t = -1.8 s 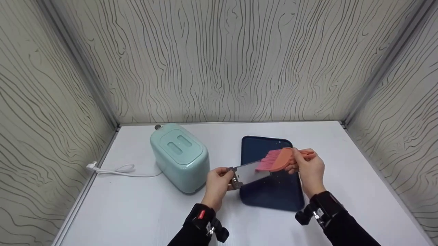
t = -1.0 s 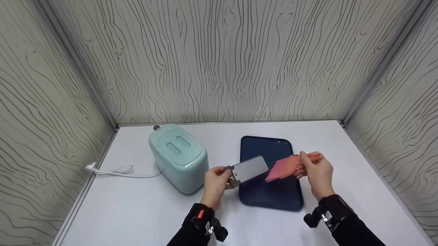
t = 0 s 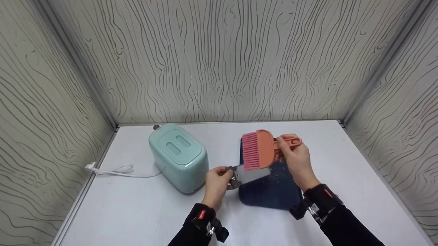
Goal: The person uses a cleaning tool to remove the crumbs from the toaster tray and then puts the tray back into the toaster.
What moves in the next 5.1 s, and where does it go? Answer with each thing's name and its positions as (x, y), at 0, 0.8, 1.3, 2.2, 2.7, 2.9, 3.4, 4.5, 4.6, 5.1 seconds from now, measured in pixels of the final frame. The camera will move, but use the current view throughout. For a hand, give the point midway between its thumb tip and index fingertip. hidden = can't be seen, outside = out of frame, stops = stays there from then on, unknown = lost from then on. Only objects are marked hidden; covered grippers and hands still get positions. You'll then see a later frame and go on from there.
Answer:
orange hand brush with pink bristles: (266, 149) (262, 151) (277, 151) (285, 151) (275, 144) (263, 145) (253, 156) (281, 156) (282, 156) (286, 153)
right hand: (283, 144) (276, 146) (288, 147) (296, 147) (290, 141) (281, 141) (269, 150) (293, 150) (293, 151) (297, 149)

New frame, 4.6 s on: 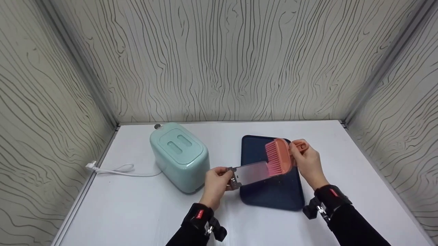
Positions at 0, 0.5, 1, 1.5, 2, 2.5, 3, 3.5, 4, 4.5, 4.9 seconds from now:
metal toaster crumb tray: (249, 174) (249, 174) (250, 175) (250, 182) (237, 178) (249, 175) stops
orange hand brush with pink bristles: (283, 156) (288, 153) (275, 148) (257, 158) (260, 165) (278, 164) (286, 162) (289, 161) (286, 153) (280, 155) (285, 162)
right hand: (295, 151) (299, 149) (290, 144) (274, 151) (273, 158) (290, 157) (297, 157) (301, 156) (302, 151) (297, 153) (301, 158)

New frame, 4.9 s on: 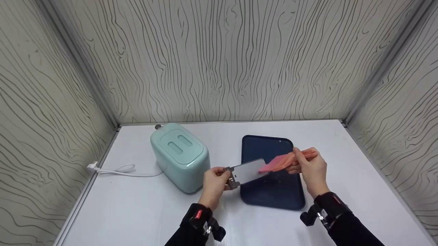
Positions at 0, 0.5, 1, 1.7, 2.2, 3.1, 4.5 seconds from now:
orange hand brush with pink bristles: (285, 161) (290, 164) (293, 168) (294, 160) (277, 147) (252, 154) (282, 155)
right hand: (301, 157) (305, 160) (307, 162) (309, 155) (293, 143) (264, 149) (293, 149)

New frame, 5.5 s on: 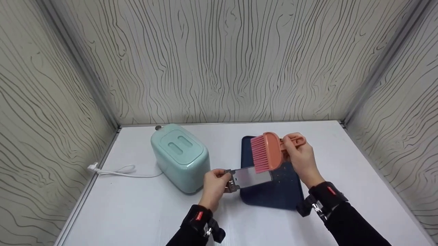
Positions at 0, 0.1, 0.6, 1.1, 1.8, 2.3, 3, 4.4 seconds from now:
metal toaster crumb tray: (249, 178) (249, 178) (250, 184) (232, 183) (243, 179) (247, 178) (248, 178) (240, 181)
orange hand brush with pink bristles: (273, 150) (268, 151) (255, 159) (255, 163) (267, 162) (278, 161) (287, 161) (260, 158)
right hand: (289, 145) (284, 146) (272, 152) (271, 156) (281, 156) (292, 154) (301, 154) (279, 151)

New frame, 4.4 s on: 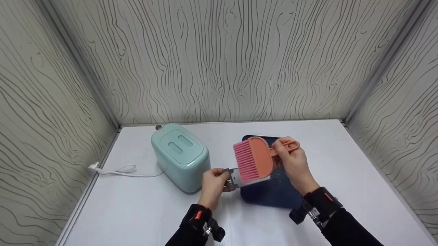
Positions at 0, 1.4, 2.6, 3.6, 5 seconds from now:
metal toaster crumb tray: (241, 180) (243, 177) (248, 176) (247, 176) (244, 171)
orange hand brush with pink bristles: (261, 157) (271, 168) (289, 165) (282, 159) (280, 170)
right hand: (279, 151) (285, 160) (301, 159) (301, 155) (300, 168)

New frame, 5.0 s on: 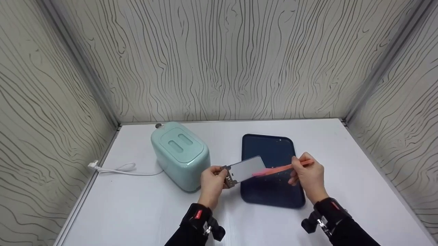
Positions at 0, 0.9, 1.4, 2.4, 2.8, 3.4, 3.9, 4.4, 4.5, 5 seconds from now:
metal toaster crumb tray: (244, 170) (244, 169) (244, 169) (245, 170) (245, 170) (245, 169) (246, 165) (246, 161) (246, 160) (246, 157)
orange hand brush with pink bristles: (281, 169) (303, 160) (332, 163) (331, 171) (329, 175) stops
right hand: (300, 167) (323, 159) (354, 168) (344, 183) (340, 193) (339, 199) (321, 174) (273, 172) (267, 175) (248, 184)

